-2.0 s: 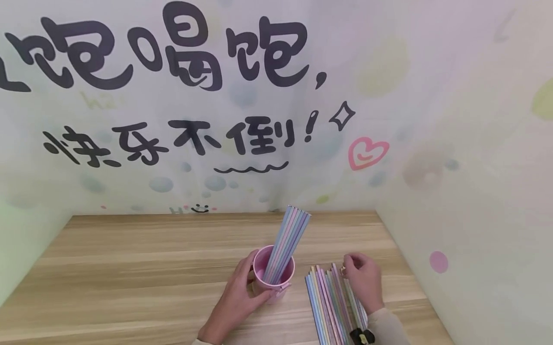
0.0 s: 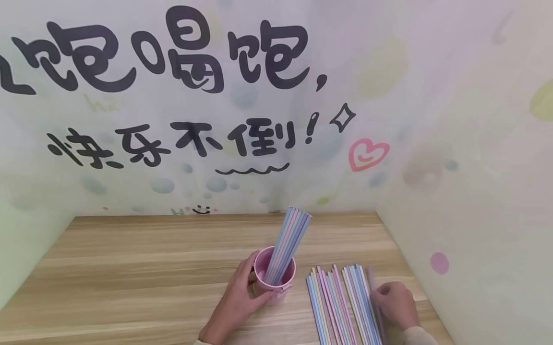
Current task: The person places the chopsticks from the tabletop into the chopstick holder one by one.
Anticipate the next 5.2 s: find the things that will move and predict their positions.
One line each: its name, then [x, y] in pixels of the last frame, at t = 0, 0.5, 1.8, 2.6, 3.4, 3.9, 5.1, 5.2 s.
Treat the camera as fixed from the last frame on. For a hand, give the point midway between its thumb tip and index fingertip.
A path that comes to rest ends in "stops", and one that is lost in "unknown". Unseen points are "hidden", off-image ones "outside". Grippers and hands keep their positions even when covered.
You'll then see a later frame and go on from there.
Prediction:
purple chopstick: [377, 307] [364, 269] [300, 244] [295, 249] stops
pale pink chopstick: hidden hidden hidden hidden [371, 307] [371, 307] [360, 271] [355, 259]
right hand: [374, 292] [372, 251] [305, 235] [325, 246] [371, 282] [368, 291] [365, 246] [361, 239]

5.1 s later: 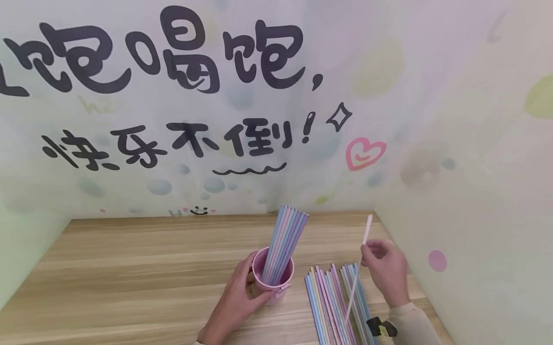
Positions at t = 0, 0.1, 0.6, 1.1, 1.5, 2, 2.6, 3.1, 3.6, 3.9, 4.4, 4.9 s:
pale pink chopstick: [358, 270] [352, 258] [334, 229] [326, 222] [308, 232] [292, 248] stops
light blue chopstick: hidden hidden hidden hidden hidden [365, 301] [365, 301] [365, 301] [368, 303] [370, 304] [361, 295] [335, 259]
right hand: [363, 245] [359, 238] [344, 215] [335, 208] [315, 220] [294, 243] [332, 253] [360, 275] [364, 287] [366, 290] [360, 276] [339, 247]

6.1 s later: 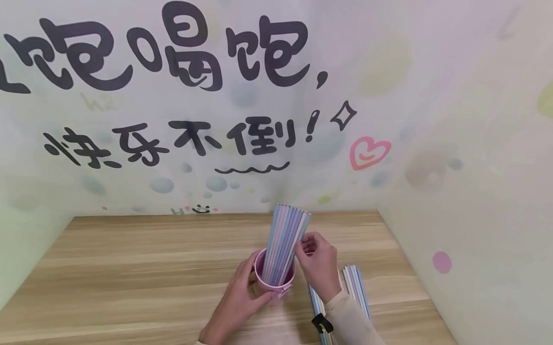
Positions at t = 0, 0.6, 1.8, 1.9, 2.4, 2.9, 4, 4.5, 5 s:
periwinkle blue chopstick: [365, 302] hidden [371, 309] [371, 309] [375, 306] [360, 280] [304, 239] [295, 249] [296, 249]
right hand: [297, 243] [328, 258] [367, 291] [366, 293] [372, 282] [363, 254] [312, 226] [299, 243] [323, 249]

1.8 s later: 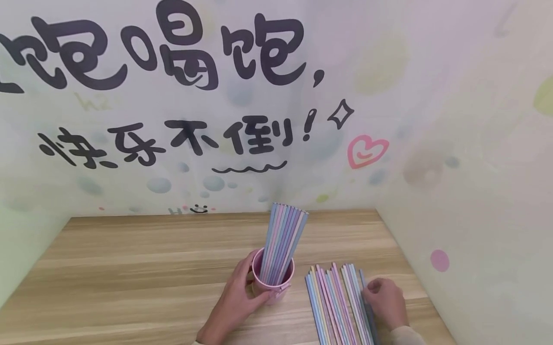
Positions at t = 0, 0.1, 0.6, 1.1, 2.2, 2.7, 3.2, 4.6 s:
periwinkle blue chopstick: [369, 308] [369, 308] [373, 305] [357, 279] [302, 238] [293, 248] stops
right hand: [365, 290] [365, 292] [370, 281] [361, 253] [310, 225] [297, 242] [321, 248] [361, 290]

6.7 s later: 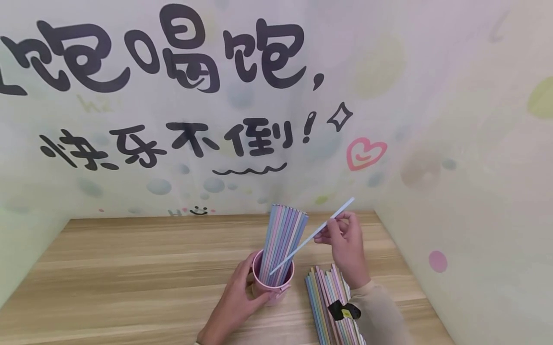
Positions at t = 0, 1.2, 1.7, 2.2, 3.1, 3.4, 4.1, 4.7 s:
light blue chopstick: [312, 237] [294, 251] stops
pale green chopstick: hidden hidden [358, 305] [359, 306] [361, 304] [356, 294] [333, 262] [315, 233]
right hand: [330, 219] [323, 259] [353, 277] [356, 290] [357, 288] [354, 271] [343, 240] [325, 221]

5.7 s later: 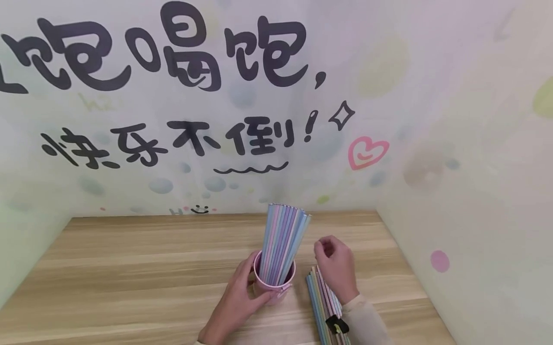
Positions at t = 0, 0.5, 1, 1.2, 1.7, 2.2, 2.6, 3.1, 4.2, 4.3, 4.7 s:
purple chopstick: [357, 306] [357, 306] [357, 306] [357, 307] [358, 306] [357, 301] [345, 257] [311, 235] [295, 248] stops
right hand: [316, 244] [352, 280] [353, 293] [354, 294] [354, 295] [353, 288] [349, 239] [317, 224] [329, 257] [335, 263] [348, 283]

